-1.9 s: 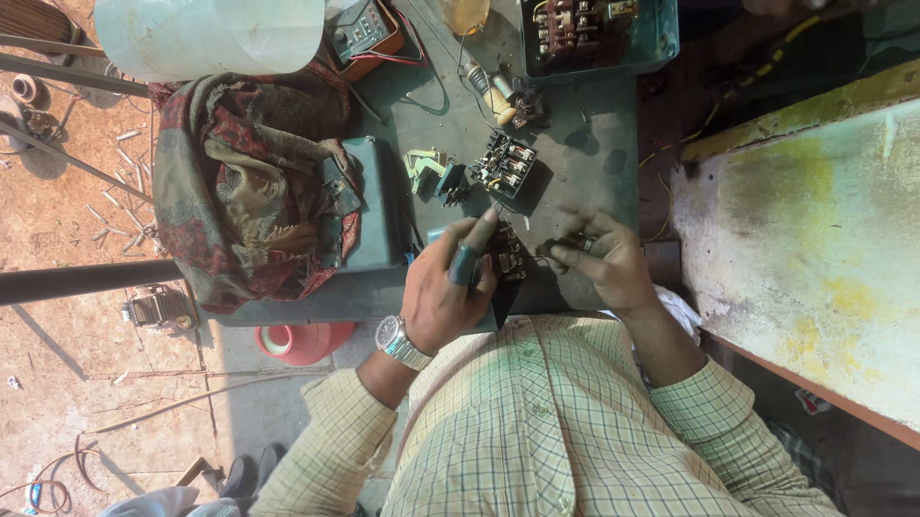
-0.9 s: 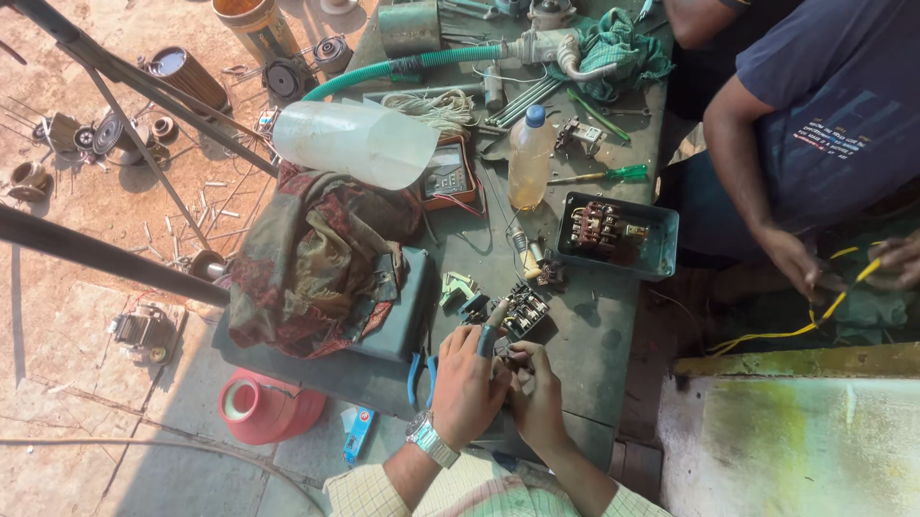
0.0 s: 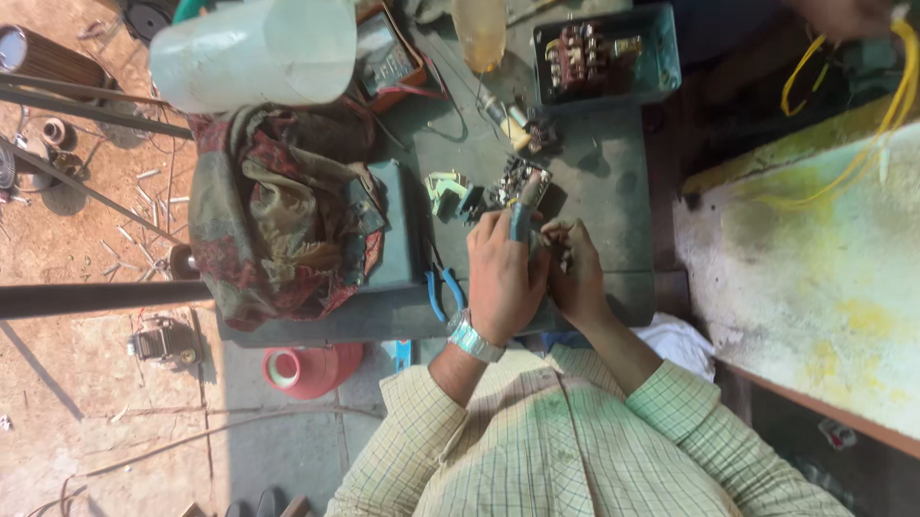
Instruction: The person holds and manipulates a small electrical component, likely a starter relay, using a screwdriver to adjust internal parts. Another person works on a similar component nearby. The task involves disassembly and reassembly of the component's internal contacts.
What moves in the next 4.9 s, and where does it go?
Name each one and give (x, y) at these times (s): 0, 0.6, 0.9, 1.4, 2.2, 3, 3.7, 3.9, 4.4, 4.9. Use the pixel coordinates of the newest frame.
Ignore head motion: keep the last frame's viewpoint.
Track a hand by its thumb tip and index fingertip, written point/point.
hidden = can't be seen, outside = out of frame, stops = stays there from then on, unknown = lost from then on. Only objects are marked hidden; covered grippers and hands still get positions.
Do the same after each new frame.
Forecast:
blue-grey starter housing with relay: (542, 280) (507, 239) (510, 232) (504, 245) (494, 247) (491, 246) stops
left hand: (542, 255)/(533, 193) (520, 213)/(499, 132) (523, 206)/(497, 125) (524, 203)/(496, 132) (512, 205)/(492, 141) (511, 206)/(488, 143) (510, 204)/(486, 139) (508, 206)/(483, 144) (501, 204)/(480, 148) (500, 210)/(478, 156)
right hand: (541, 254)/(548, 241) (527, 223)/(538, 203) (523, 221)/(531, 204) (533, 219)/(543, 199) (518, 229)/(526, 211) (515, 226)/(523, 209) (517, 225)/(527, 207) (517, 222)/(525, 209) (512, 225)/(518, 211) (507, 225)/(516, 216)

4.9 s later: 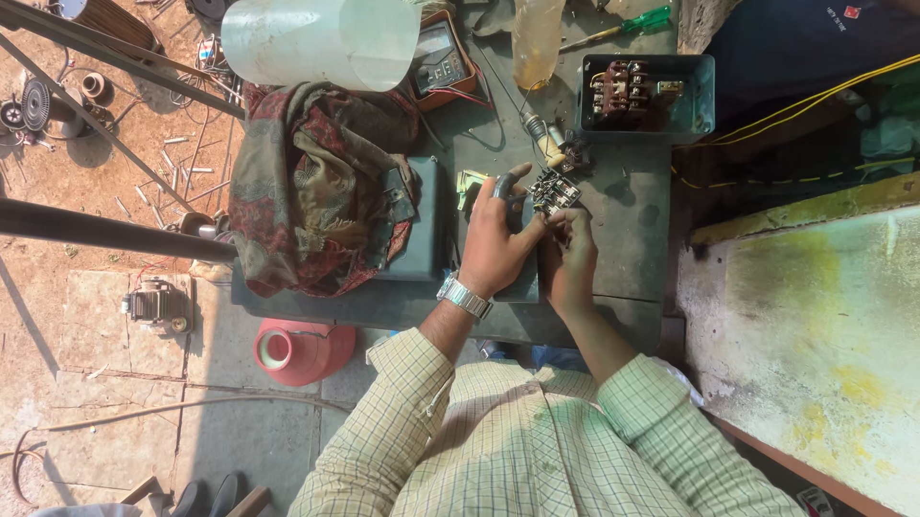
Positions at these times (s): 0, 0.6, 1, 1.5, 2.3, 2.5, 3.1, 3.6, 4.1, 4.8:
left hand: (541, 221)/(527, 168) (540, 218)/(527, 168) (543, 217)/(525, 180) (540, 216)/(526, 171) (547, 220)/(529, 167) (528, 216)/(506, 163) (532, 225)/(503, 163) (545, 226)/(518, 155) stops
right hand: (539, 239)/(549, 231) (542, 237)/(554, 232) (544, 238)/(557, 229) (539, 240)/(557, 225) (547, 231)/(565, 218) (587, 216)/(598, 213) (529, 238)/(529, 233) (554, 233)/(544, 221) (559, 228)/(545, 218) (562, 228)/(552, 217)

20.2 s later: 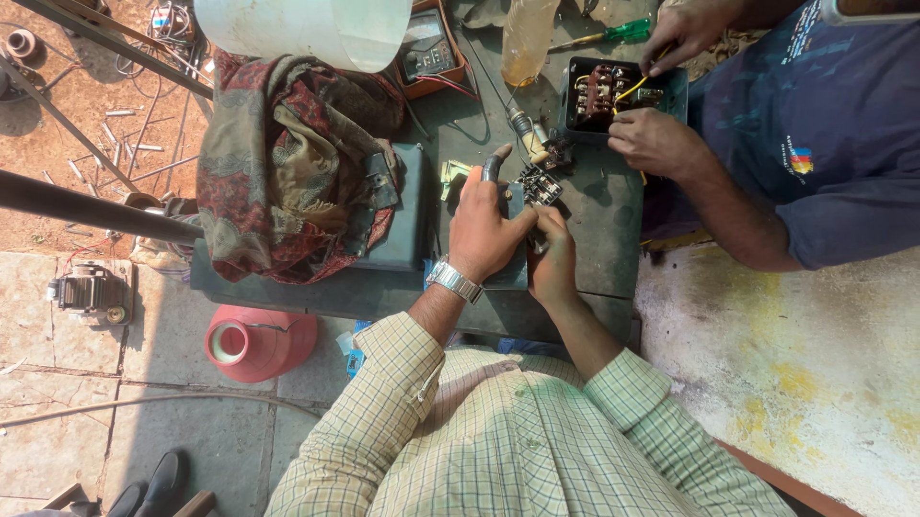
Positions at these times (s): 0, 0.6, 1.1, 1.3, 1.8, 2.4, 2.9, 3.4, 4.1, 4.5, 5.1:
left hand: (531, 210)/(506, 144) (533, 208)/(507, 140) (531, 209)/(505, 143) (528, 206)/(502, 143) (528, 206)/(502, 141) (528, 207)/(502, 147) (533, 206)/(508, 145) (538, 194)/(507, 145) (534, 189)/(506, 148) (537, 188)/(510, 151) (541, 190)/(526, 170)
right hand: (535, 219)/(524, 207) (536, 222)/(528, 210) (532, 226)/(523, 211) (538, 214)/(527, 202) (529, 215)/(520, 201) (524, 223)/(509, 211) (541, 208)/(519, 195) (544, 202)/(523, 193) (536, 208)/(518, 195) (506, 237)/(501, 212) (511, 235)/(507, 210)

